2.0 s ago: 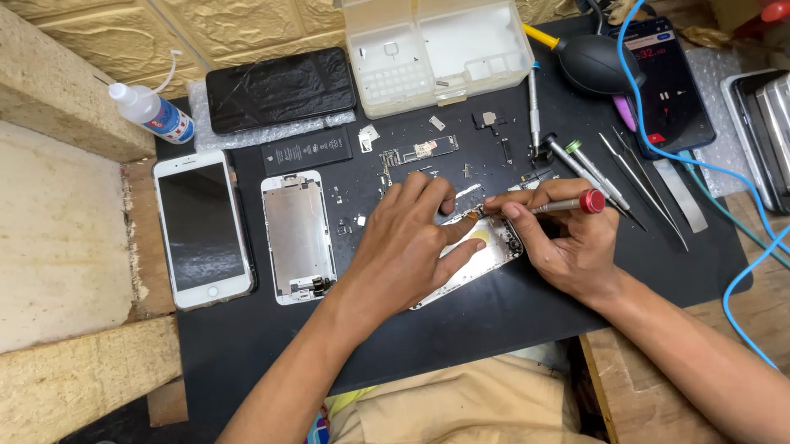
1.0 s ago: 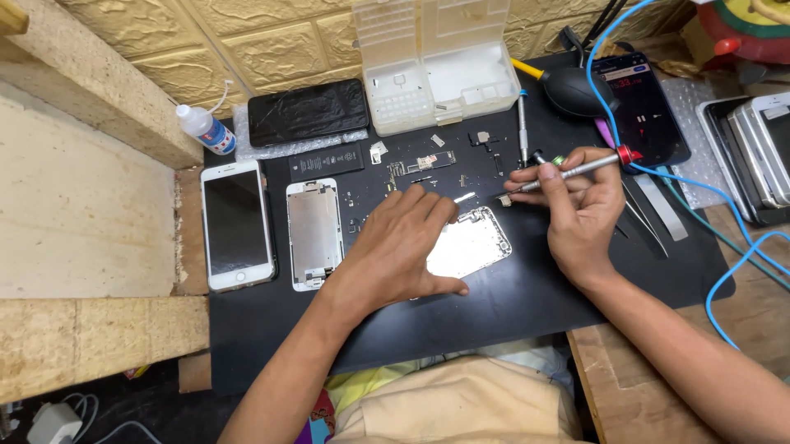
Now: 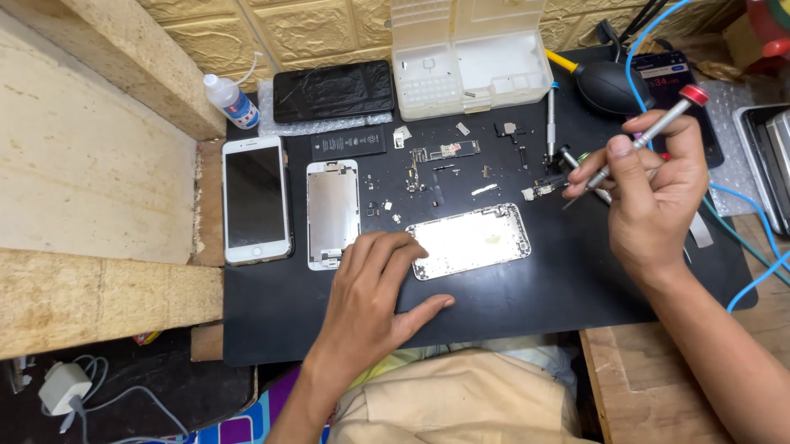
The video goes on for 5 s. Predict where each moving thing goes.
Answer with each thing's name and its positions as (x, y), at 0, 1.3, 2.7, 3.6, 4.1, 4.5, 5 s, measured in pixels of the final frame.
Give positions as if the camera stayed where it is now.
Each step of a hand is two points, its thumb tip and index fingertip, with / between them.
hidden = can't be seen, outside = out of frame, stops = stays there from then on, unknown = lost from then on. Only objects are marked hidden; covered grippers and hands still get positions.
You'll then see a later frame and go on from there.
red-capped silver precision screwdriver: (638, 143) (582, 152) (506, 179) (533, 219) (540, 238) (544, 238) (547, 202)
left hand: (452, 295)/(422, 255) (467, 276)/(446, 224) (464, 275)/(440, 225) (473, 252)/(468, 236) (484, 233)/(489, 233) (487, 232)/(495, 239) (470, 236)/(467, 219)
right hand: (615, 137)/(632, 131) (558, 155)/(586, 131) (500, 186)/(498, 183) (517, 222)/(512, 214) (511, 237)/(506, 233) (510, 243)/(508, 235) (523, 208)/(525, 213)

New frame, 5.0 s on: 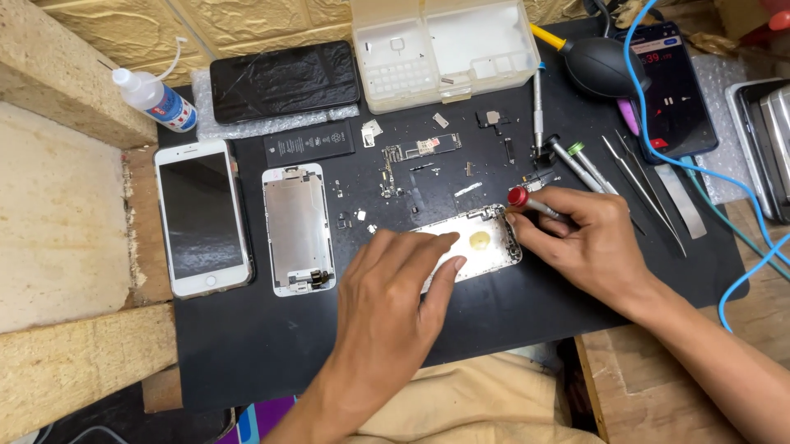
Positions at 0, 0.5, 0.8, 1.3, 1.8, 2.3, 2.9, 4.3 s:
red-capped silver precision screwdriver: (541, 207) (529, 209) (524, 212) (533, 214) (530, 213) (526, 212) (515, 209) (512, 214)
left hand: (459, 260)/(454, 239) (460, 213)/(467, 203) (465, 211)/(473, 205) (476, 207)/(477, 204) stops
right hand: (514, 214)/(517, 220) (505, 215)/(505, 210) (501, 217)/(499, 211) (512, 218)/(510, 210) (511, 217)/(508, 211) (509, 215)/(505, 207) (501, 216)/(501, 206) (508, 215)/(499, 204)

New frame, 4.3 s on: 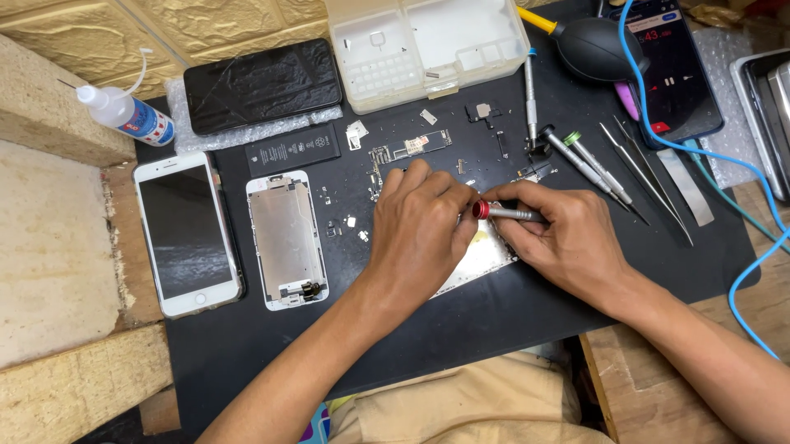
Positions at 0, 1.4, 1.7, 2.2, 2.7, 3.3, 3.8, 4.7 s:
left hand: (468, 208)/(471, 203) (467, 211)/(472, 197) (470, 210)/(474, 199) (458, 211)/(465, 206) (469, 208)/(468, 204) (446, 216)/(454, 211) (453, 212)/(456, 214) (454, 215)/(455, 217)

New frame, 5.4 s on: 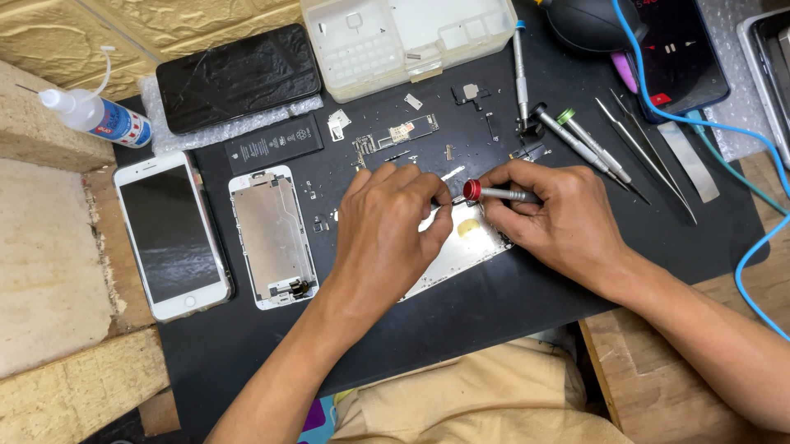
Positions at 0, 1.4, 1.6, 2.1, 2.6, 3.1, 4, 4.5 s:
left hand: (440, 209)/(445, 206) (441, 206)/(440, 216) (439, 216)/(437, 221) (454, 225)/(442, 220) (429, 215)/(443, 205) (436, 222)/(446, 209) (445, 220)/(440, 212) (460, 195)/(448, 197)

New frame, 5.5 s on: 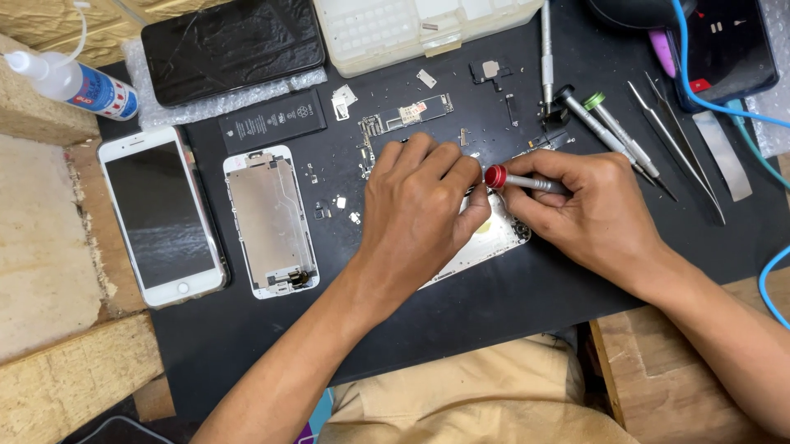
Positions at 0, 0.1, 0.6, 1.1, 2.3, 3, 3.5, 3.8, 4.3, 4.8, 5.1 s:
red-capped silver precision screwdriver: (527, 183) (526, 180) (525, 181) (526, 181) (526, 181) (525, 182) (525, 181) (529, 181) (638, 90) (570, 119) (565, 119)
left hand: (480, 176)/(463, 184) (481, 173)/(464, 184) (473, 183)/(471, 175) (481, 184)/(474, 173) (482, 191)/(473, 171) (477, 175)/(468, 179) (476, 173)/(472, 171) (476, 173)/(468, 168) stops
right hand: (508, 187)/(500, 184) (504, 186)/(502, 184) (505, 186)/(498, 176) (510, 189)/(499, 176) (507, 187)/(500, 176) (512, 188)/(502, 180) (514, 187)/(501, 180) (515, 187)/(500, 183) (627, 107)/(611, 98) (556, 124)/(572, 109) (551, 122)/(567, 111)

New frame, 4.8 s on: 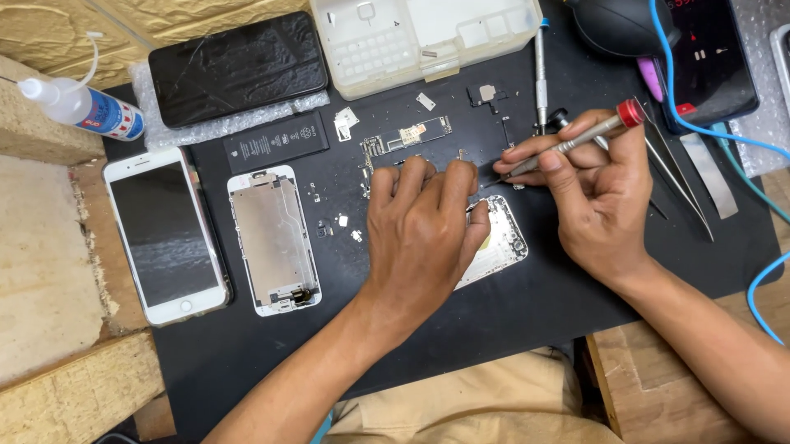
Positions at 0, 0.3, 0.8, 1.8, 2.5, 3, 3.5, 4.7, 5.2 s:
red-capped silver precision screwdriver: (563, 148) (558, 148) (568, 143) (569, 146) (556, 172) (534, 211) (525, 226) (566, 163) (574, 143)
left hand: (470, 194)/(462, 195) (471, 193)/(464, 192) (475, 196)/(464, 193) (482, 200)/(467, 202) (481, 201)/(465, 204) (479, 208)/(474, 202) stops
right hand: (549, 152)/(565, 138) (545, 151)/(560, 140) (550, 144)/(569, 135) (553, 149)/(569, 140) (539, 174)/(558, 170) (504, 206)/(525, 222) (483, 222)/(511, 220) (531, 163)/(552, 158) (541, 140)/(565, 132)

